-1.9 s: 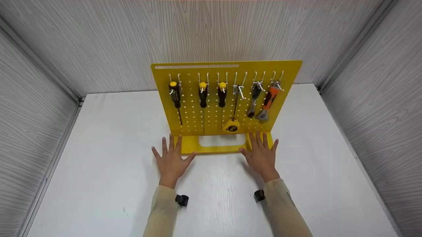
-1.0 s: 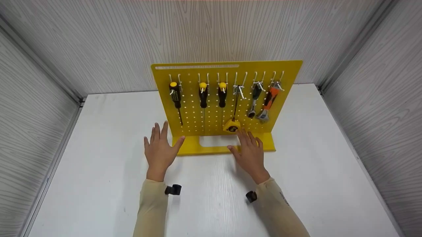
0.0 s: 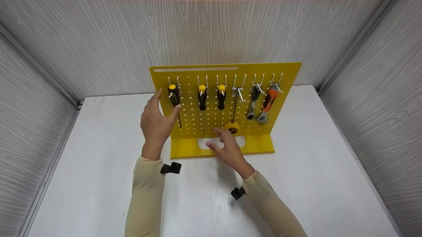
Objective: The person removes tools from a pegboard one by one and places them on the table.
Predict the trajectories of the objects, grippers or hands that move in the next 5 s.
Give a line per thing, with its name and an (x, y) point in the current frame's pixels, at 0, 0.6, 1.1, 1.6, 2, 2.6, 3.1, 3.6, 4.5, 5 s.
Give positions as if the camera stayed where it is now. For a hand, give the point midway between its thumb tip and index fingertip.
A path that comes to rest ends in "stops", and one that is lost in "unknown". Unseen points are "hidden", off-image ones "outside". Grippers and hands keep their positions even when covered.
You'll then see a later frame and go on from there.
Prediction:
short black screwdriver with yellow dotted grip: (176, 104) (176, 104) (176, 104) (177, 104) (177, 106) (177, 109) (177, 112) (178, 117) (181, 129) (187, 143)
left hand: (168, 94) (170, 92) (173, 93) (173, 95) (173, 96) (173, 98) (172, 101) (173, 107) (172, 121) (173, 136)
right hand: (206, 132) (187, 126) (181, 124) (181, 119) (179, 123) (180, 129) (181, 131) (185, 134) (196, 142) (205, 149)

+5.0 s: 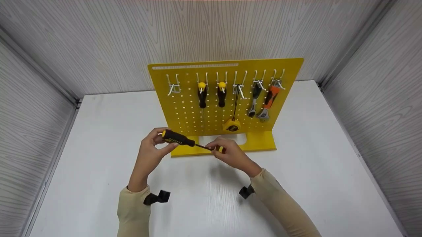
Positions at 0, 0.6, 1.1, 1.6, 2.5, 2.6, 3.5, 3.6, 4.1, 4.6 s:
short black screwdriver with yellow dotted grip: (187, 142) (192, 157) (193, 164) stops
left hand: (174, 135) (174, 153) (175, 162) (175, 164) (174, 166) (174, 165) (171, 152) (171, 148) (180, 131) (192, 113)
right hand: (206, 147) (213, 156) (215, 162) (217, 162) (218, 162) (218, 162) (221, 154) (220, 151) (216, 138) (207, 126)

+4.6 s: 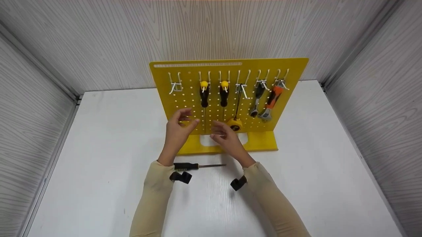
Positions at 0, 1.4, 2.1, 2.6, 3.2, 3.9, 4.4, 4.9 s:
long screwdriver with black and yellow handle: (204, 106) (204, 106) (205, 108) (206, 109) (206, 111) (206, 116) (206, 120) (204, 124)
left hand: (193, 112) (202, 99) (204, 102) (205, 103) (204, 105) (204, 109) (203, 113) (196, 111)
right hand: (209, 125) (202, 125) (204, 132) (206, 134) (206, 137) (205, 142) (206, 143) (209, 143)

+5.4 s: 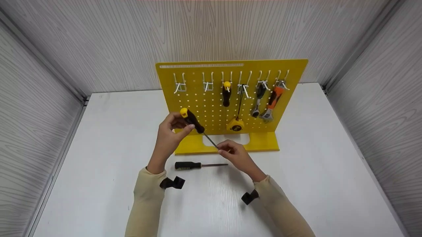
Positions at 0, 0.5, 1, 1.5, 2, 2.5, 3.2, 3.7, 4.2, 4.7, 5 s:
long screwdriver with black and yellow handle: (201, 130) (195, 147) (190, 162) (192, 172) (193, 177) (196, 178) stops
left hand: (189, 118) (176, 140) (170, 160) (173, 173) (173, 177) (176, 178) (176, 178) (175, 178) (173, 167) (170, 145) (176, 131)
right hand: (215, 146) (219, 154) (222, 159) (226, 167) (228, 171) (229, 172) (231, 172) (233, 173) (235, 169) (238, 151) (239, 142)

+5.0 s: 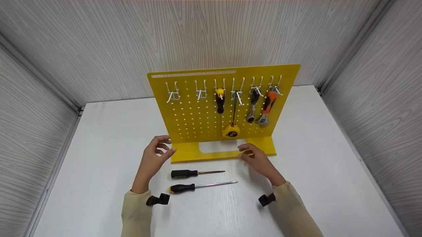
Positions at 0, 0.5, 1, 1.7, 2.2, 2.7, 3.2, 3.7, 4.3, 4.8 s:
long screwdriver with black and yellow handle: (220, 112) (220, 112) (220, 112) (220, 112) (219, 111) (219, 113) (218, 114) (219, 116) (220, 119) (221, 122)
left hand: (171, 140) (187, 121) (206, 107) (213, 100) (217, 100) (217, 101) (216, 101) (216, 103) (218, 106) (218, 108)
right hand: (236, 148) (233, 134) (225, 125) (217, 125) (215, 126) (215, 133) (212, 141) (213, 141) (213, 144) (214, 148)

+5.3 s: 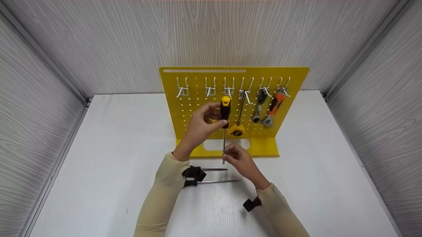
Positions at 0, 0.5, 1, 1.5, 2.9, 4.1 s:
long screwdriver with black and yellow handle: (225, 126) (216, 138) (204, 153) (196, 172) (195, 195) (195, 195)
left hand: (222, 111) (207, 123) (188, 143) (177, 165) (176, 196) (174, 192)
right hand: (220, 151) (221, 160) (224, 168) (224, 178) (231, 188) (232, 187)

